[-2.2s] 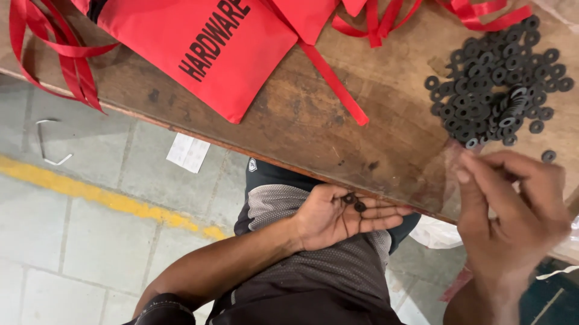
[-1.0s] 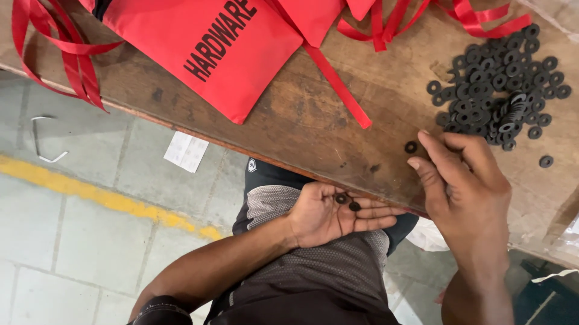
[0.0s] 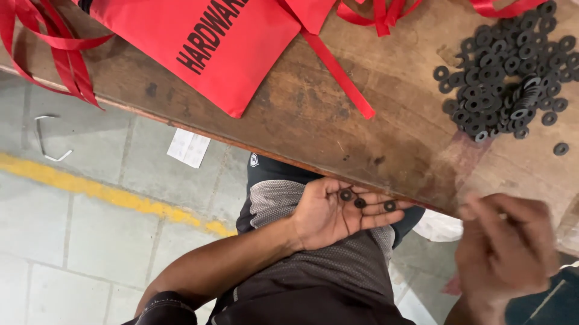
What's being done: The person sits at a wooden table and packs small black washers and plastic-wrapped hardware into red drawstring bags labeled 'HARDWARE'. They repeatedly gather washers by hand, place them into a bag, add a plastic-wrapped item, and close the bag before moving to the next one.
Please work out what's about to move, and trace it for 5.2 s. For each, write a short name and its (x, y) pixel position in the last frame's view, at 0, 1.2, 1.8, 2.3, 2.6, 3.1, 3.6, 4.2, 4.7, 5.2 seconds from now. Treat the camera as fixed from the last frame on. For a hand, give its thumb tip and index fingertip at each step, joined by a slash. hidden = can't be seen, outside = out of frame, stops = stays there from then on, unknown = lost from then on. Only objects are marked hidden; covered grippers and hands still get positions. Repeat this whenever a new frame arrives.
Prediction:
black washer: hidden (434, 134) (434, 134) (434, 134) (434, 134) (407, 163) (373, 192) (370, 193) (366, 197) (366, 196)
left hand: (352, 179)/(398, 182) (354, 179)/(400, 185) (350, 178)/(398, 182) (353, 180)/(397, 183) (354, 178)/(398, 183) (355, 182)/(400, 183) (350, 177)/(390, 189) (354, 177)/(393, 185) (350, 182)/(392, 191) (348, 181)/(389, 195)
right hand: (468, 200)/(471, 197) (473, 163)/(482, 146) (477, 157)/(483, 142) (445, 155)/(453, 129) (442, 154)/(443, 131) (424, 183)/(411, 157) (410, 212)/(404, 202) (434, 207)/(445, 196) (412, 146)/(445, 107) (407, 140)/(445, 99)

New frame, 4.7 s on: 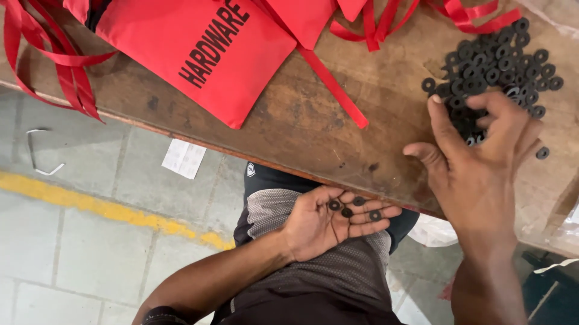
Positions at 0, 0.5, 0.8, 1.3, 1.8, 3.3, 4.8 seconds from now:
handful of black washers: (348, 209) (348, 208) (346, 208) (348, 207) (346, 207) (337, 214) (342, 212)
black washer: (375, 215) (376, 214) (373, 214) (374, 213) (372, 212) (363, 220) (360, 220)
black washer: (358, 200) (358, 200) (356, 200) (358, 200) (354, 199) (346, 206) (349, 204)
black washer: hidden hidden (421, 125) (412, 137) (409, 141) (372, 204) (367, 204)
black washer: hidden hidden hidden (421, 118) (428, 115) (428, 115) (400, 169)
left hand: (343, 187)/(383, 195) (341, 186)/(380, 198) (339, 184)/(382, 191) (340, 182)/(381, 196) (338, 183)/(380, 188) (331, 185)/(365, 191) (334, 181)/(376, 197)
right hand: (401, 150)/(430, 113) (396, 145)/(430, 107) (389, 180)/(406, 139) (399, 171)/(422, 129) (387, 180)/(413, 135) (377, 213)/(375, 208) (399, 179)/(403, 161)

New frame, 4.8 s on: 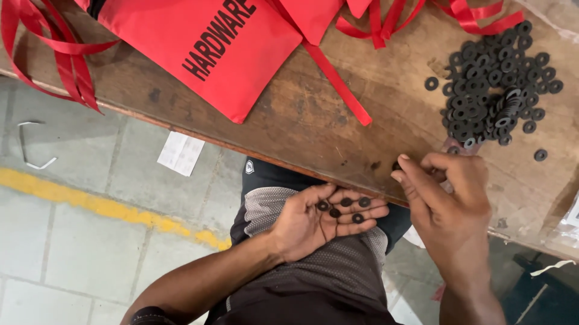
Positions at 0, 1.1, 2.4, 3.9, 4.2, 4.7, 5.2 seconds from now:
black washer: (398, 166) (369, 214) hidden hidden hidden hidden hidden
right hand: (397, 177)/(401, 159) (396, 239)/(379, 224) (474, 154)/(489, 140) (412, 183)/(421, 174) (381, 222)/(383, 208) (413, 223)/(417, 209) (396, 236)/(378, 215)

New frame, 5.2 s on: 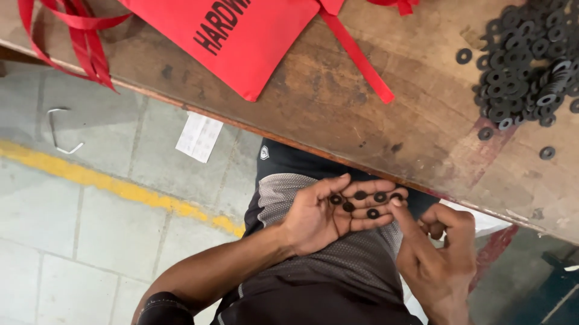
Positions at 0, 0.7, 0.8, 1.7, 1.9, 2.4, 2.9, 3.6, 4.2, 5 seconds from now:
handful of black washers: (357, 203) (355, 203) (355, 203) (367, 216) (395, 210) (467, 195) (542, 179) (523, 204) (504, 210) (545, 174)
red HARDWARE bag: hidden hidden hidden hidden hidden hidden hidden hidden (489, 82) (434, 76)
left hand: (346, 173)/(390, 187) (348, 176)/(393, 190) (347, 177)/(393, 191) (358, 179)/(390, 210) (427, 169)/(450, 211) outside outside unknown
right hand: (414, 226)/(396, 203) (373, 237)/(334, 216) (377, 237)/(335, 211) (448, 231)/(457, 202) (460, 195)/(427, 161) outside/(505, 125) outside/(565, 152) (569, 186)/(542, 182) (544, 193)/(511, 181) outside/(525, 130)

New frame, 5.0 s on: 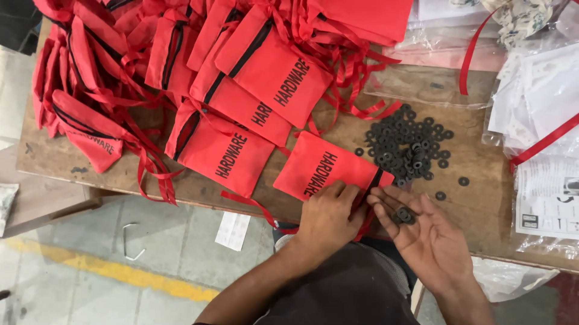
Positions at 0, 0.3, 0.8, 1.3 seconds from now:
red HARDWARE bag: (327, 173) (327, 172) (319, 165) (329, 167)
left hand: (360, 208)/(354, 197) (352, 197)/(347, 191) (327, 183)/(321, 177) (313, 181)/(306, 176)
right hand: (426, 193)/(388, 191) (417, 191)/(376, 192) (399, 148)/(334, 154) (386, 179)/(336, 167)

